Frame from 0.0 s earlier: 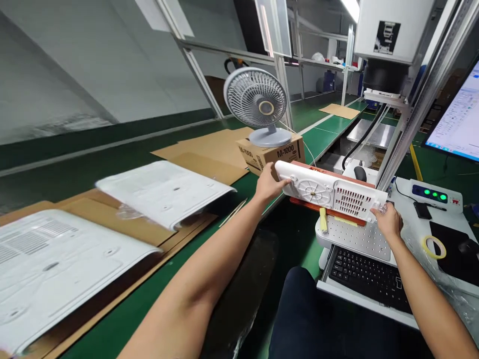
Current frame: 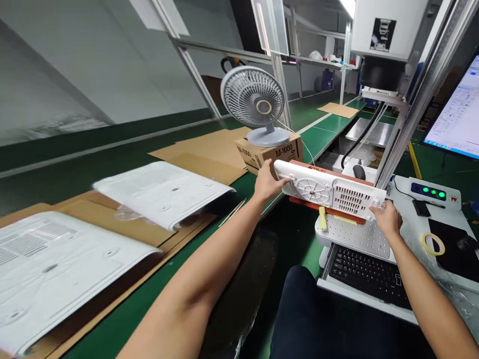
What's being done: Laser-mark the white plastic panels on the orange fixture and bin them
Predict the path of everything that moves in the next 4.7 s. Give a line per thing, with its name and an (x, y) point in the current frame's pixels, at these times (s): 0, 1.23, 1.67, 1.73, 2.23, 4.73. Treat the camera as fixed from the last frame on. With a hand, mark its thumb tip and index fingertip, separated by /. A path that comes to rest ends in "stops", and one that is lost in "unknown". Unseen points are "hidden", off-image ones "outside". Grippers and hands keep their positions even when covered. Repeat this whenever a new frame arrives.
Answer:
clear plastic bag: (425, 259) (442, 285) (375, 325) (354, 314) (285, 270) (263, 312)
left hand: (292, 180)/(277, 162) (328, 220)/(321, 197) unknown
right hand: (372, 208)/(381, 206) (382, 225)/(390, 223) (361, 279)/(361, 272) (376, 278)/(376, 267) (410, 298)/(411, 292) outside

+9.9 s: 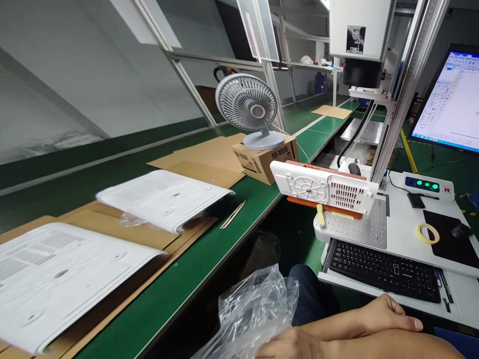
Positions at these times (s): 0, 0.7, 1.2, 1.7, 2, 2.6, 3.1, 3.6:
clear plastic bag: hidden hidden (390, 281) (363, 276) (356, 270) (342, 268) (353, 273) (377, 269)
left hand: (425, 333)/(402, 335) (382, 315)/(370, 308) (336, 279)/(339, 276) (351, 298)/(352, 255) (355, 295)/(351, 253) unknown

